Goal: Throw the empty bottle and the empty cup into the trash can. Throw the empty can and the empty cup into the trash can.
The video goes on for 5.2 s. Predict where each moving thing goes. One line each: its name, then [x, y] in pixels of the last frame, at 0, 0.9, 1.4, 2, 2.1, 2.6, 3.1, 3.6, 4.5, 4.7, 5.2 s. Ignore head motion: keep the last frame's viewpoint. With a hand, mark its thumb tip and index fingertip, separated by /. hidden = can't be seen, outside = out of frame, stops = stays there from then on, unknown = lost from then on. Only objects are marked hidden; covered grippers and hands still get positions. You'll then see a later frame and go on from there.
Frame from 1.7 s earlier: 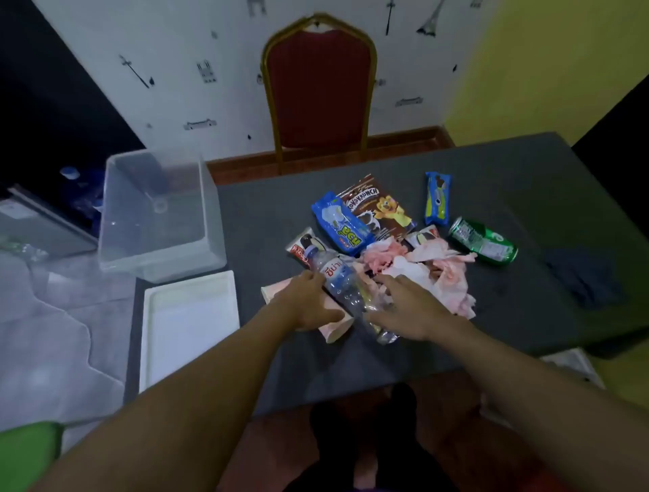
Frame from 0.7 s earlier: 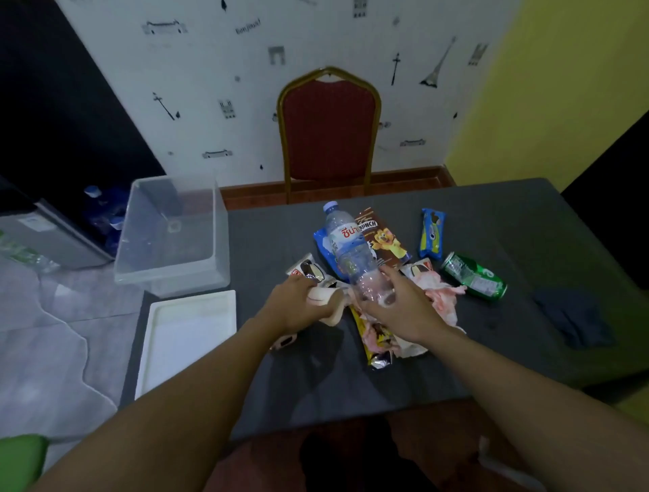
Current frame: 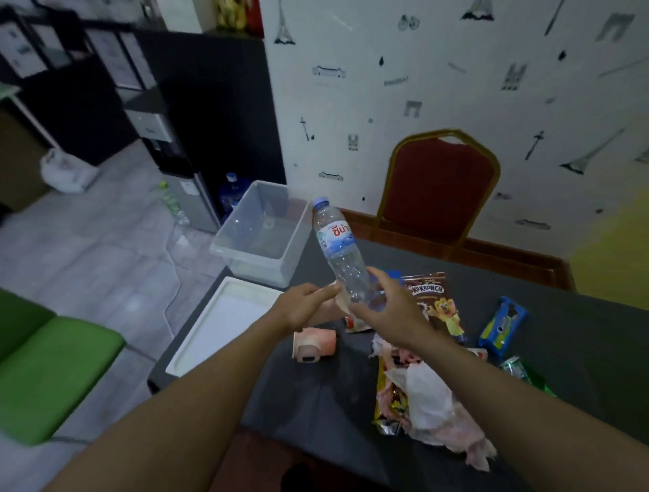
clear plastic water bottle: [346, 255] [211, 257] [200, 270] [203, 280] [205, 285] [232, 314] [237, 334] [228, 340] stops
pink paper cup: [329, 306] [131, 326] [69, 325] [116, 284] [124, 283] [163, 294] [180, 296] [174, 288] hidden hidden hidden
left hand: [338, 282]/[327, 295] [151, 333]/[143, 334] [93, 333]/[73, 338] [125, 293]/[108, 298] [134, 292]/[119, 296] [166, 300]/[157, 304] [182, 298]/[180, 299] [166, 272]/[167, 270] [140, 210]/[140, 200] [150, 198]/[150, 185] [203, 198]/[211, 180]
right hand: [348, 302]/[361, 268] [180, 307]/[200, 265] [143, 305]/[164, 277] [158, 276]/[174, 259] [162, 278]/[178, 261] [192, 291]/[203, 281] [194, 310]/[214, 297] [183, 271]/[201, 264] [165, 205]/[187, 194] [177, 199]/[202, 188] [235, 213]/[265, 200]

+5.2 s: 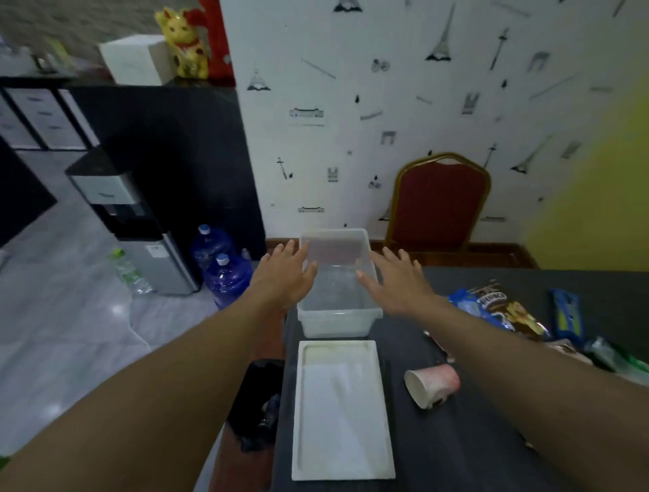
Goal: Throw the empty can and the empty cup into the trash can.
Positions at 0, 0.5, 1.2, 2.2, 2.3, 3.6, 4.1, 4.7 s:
pink paper cup: [432, 385] [432, 385] [432, 385] [502, 363] [512, 357] [506, 325] [438, 315] [287, 335]
green soda can: [619, 360] [619, 360] [619, 360] outside outside [604, 346] [517, 303] [355, 293]
left hand: [315, 260]/[306, 239] [434, 284]/[427, 257] [483, 344]/[467, 314] [542, 363]/[517, 346] [556, 355]/[529, 336] [540, 319]/[523, 306] [471, 310]/[450, 299] [304, 335]/[282, 328]
right hand: [359, 270]/[372, 249] [472, 295]/[490, 278] [536, 333]/[543, 321] [600, 341]/[610, 335] [610, 346]/[622, 338] [620, 366]/[633, 344] [533, 332]/[539, 305] [364, 328]/[370, 296]

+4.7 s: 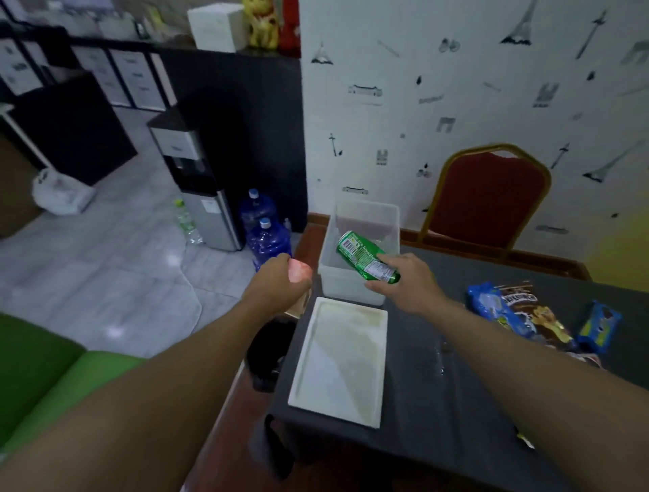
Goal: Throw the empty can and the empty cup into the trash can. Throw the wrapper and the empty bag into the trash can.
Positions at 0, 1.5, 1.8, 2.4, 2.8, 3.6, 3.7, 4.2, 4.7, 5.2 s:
pink paper cup: [298, 283] [243, 340] [252, 359] [268, 355] [270, 359] [270, 359] [270, 359] [270, 359] [270, 359] hidden
green soda can: [366, 258] [267, 307] [279, 329] [282, 345] [284, 348] [284, 348] [284, 348] [284, 348] hidden hidden
left hand: [310, 278]/[293, 271] [240, 314]/[226, 315] [249, 329]/[237, 332] [264, 335]/[252, 336] [253, 326]/[247, 322] [230, 256]/[222, 249] [233, 243]/[225, 236] [289, 211]/[279, 197] [360, 206]/[352, 191] [440, 232]/[436, 213]
right hand: [365, 284]/[378, 259] [259, 308]/[273, 303] [267, 327]/[281, 324] [275, 347]/[288, 338] [266, 327]/[278, 321] [248, 246]/[261, 236] [252, 234]/[265, 223] [320, 209]/[335, 197] [395, 209]/[411, 199] [489, 249]/[514, 242]

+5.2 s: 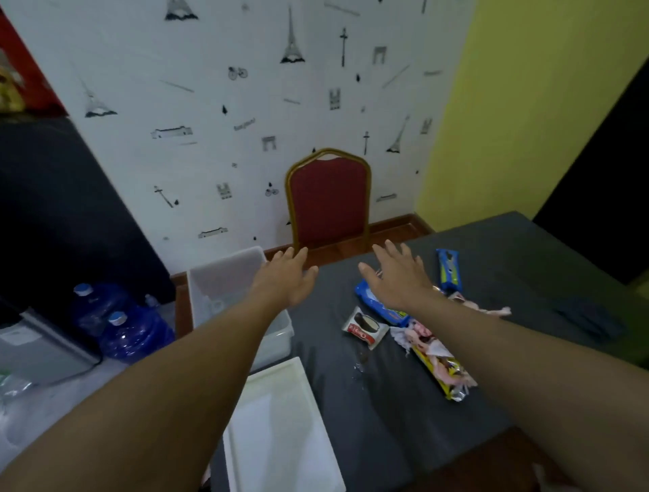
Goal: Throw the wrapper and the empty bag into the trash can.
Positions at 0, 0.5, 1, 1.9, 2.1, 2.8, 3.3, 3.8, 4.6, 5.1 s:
crumpled pink and white paper wrapper: [442, 340] [442, 340] [442, 340] [456, 349] [463, 348] [450, 354] [464, 344] [461, 361] [441, 334] [427, 340]
empty yellow snack bag: [442, 372] [442, 372] [442, 372] [449, 364] [450, 360] [432, 368] [436, 366] [437, 365] [431, 360] [410, 360]
left hand: [315, 265]/[304, 246] [396, 273]/[383, 249] [429, 288]/[413, 270] [431, 355]/[417, 342] [428, 351]/[419, 341] [407, 356]/[399, 340] [426, 348]/[404, 332] [414, 337]/[411, 341] [410, 342]/[405, 349] [387, 344]/[384, 338]
right hand: [362, 263]/[377, 244] [444, 268]/[459, 252] [461, 294]/[472, 264] [466, 334]/[458, 320] [470, 326]/[461, 314] [434, 334]/[424, 318] [454, 318]/[460, 310] [467, 364]/[461, 337] [449, 328]/[445, 314] [436, 334]/[430, 321]

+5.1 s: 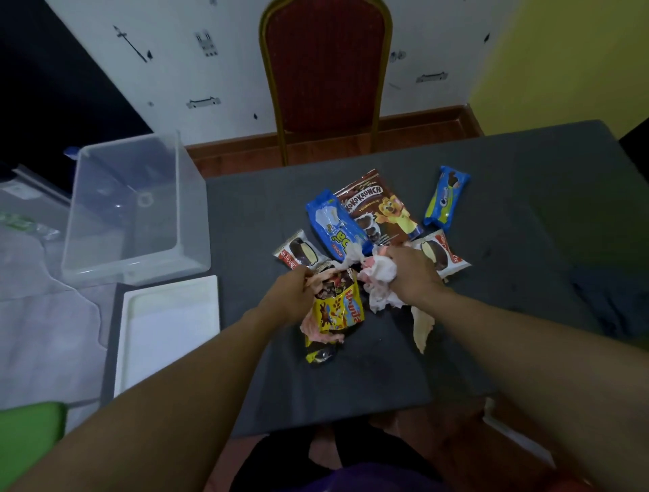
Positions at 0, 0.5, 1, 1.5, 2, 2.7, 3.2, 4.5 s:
crumpled pink and white paper wrapper: [381, 279] [396, 255] [407, 272] [370, 280] [314, 248] [151, 243] outside [101, 303]
empty yellow snack bag: [336, 305] [334, 284] [311, 289] [267, 278] [222, 255] [74, 287] outside [55, 334]
left hand: [309, 283]/[313, 274] [312, 258]/[316, 255] [292, 254]/[293, 261] [238, 246]/[244, 248] [185, 228]/[196, 231] [28, 280]/[42, 291] outside [26, 341]/[31, 345]
right hand: [382, 280]/[381, 263] [389, 257]/[402, 239] [396, 276]/[413, 260] [352, 277]/[374, 258] [290, 241]/[310, 240] [95, 269]/[144, 233] outside [77, 306]/[88, 290]

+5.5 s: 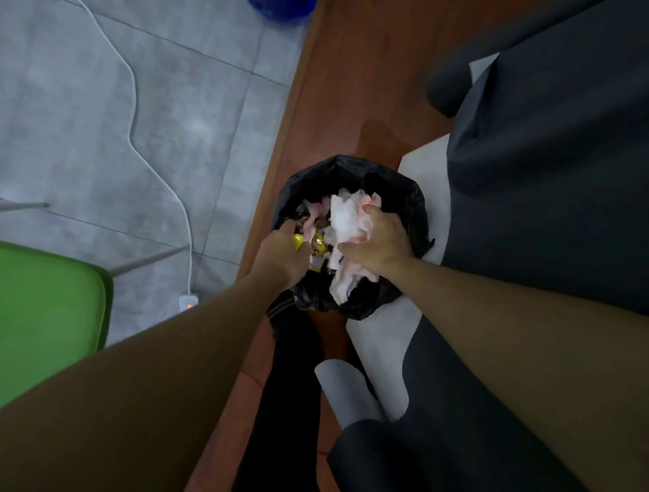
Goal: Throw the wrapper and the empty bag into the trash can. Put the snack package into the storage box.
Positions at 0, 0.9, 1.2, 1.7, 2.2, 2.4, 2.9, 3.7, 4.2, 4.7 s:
crumpled pink and white paper wrapper: [351, 233] [342, 243] [342, 243] [342, 243] [342, 243] [342, 243] [342, 243] hidden hidden hidden
empty yellow snack bag: [311, 240] [304, 259] [304, 259] [304, 259] [304, 259] [304, 259] hidden hidden hidden hidden
left hand: [305, 241]/[291, 219] [302, 206]/[262, 121] unknown
right hand: [337, 246]/[359, 212] [424, 197]/[452, 116] unknown

